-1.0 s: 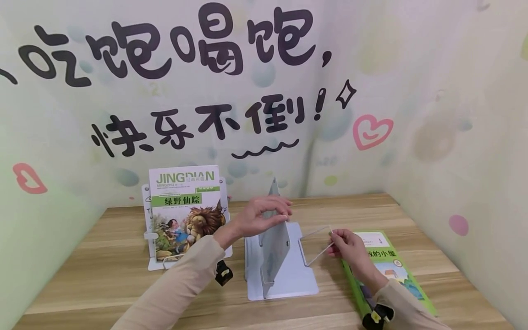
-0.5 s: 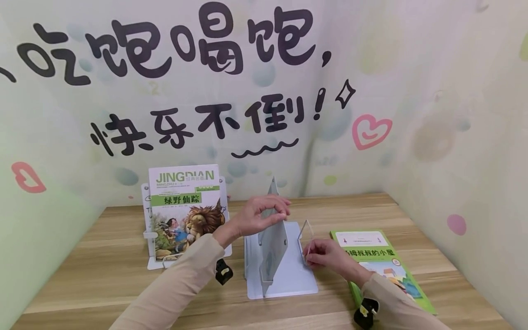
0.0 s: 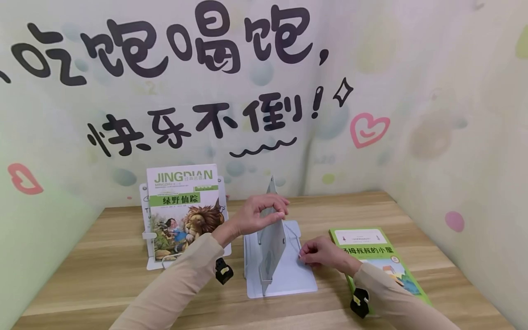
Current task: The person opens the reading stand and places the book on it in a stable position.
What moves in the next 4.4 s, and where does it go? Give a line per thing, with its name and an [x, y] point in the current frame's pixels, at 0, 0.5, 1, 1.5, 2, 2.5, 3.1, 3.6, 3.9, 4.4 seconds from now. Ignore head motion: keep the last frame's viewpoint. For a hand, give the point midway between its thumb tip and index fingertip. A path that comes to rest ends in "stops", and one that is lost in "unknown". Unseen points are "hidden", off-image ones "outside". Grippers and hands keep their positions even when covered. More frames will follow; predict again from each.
light blue folding reading stand: [274, 247] [277, 247] [277, 248] [278, 247] [278, 248] [278, 246] [277, 242] [281, 238] [288, 235] [283, 227]
left hand: [282, 217] [289, 217] [293, 219] [296, 221] [298, 222] [296, 207] [275, 194] [269, 196] [259, 200] [245, 208]
right hand: [299, 259] [298, 260] [298, 262] [297, 263] [296, 263] [298, 264] [282, 272] [306, 260] [328, 239] [323, 216]

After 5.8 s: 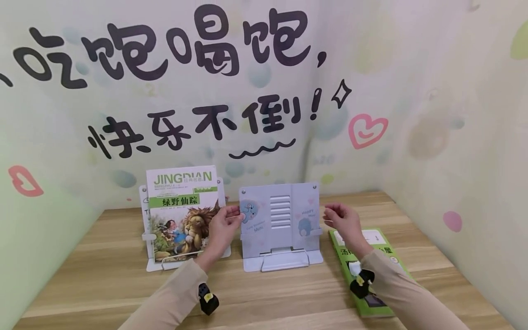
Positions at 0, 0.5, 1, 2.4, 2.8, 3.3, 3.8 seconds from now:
green book with cartoon people on the cover: [377, 263] [377, 263] [377, 263] [359, 232] [311, 193] [286, 192] [283, 200]
left hand: [239, 210] [288, 233] [333, 268] [325, 236] [278, 198] [256, 197] [254, 204]
right hand: [327, 209] [388, 240] [399, 261] unknown

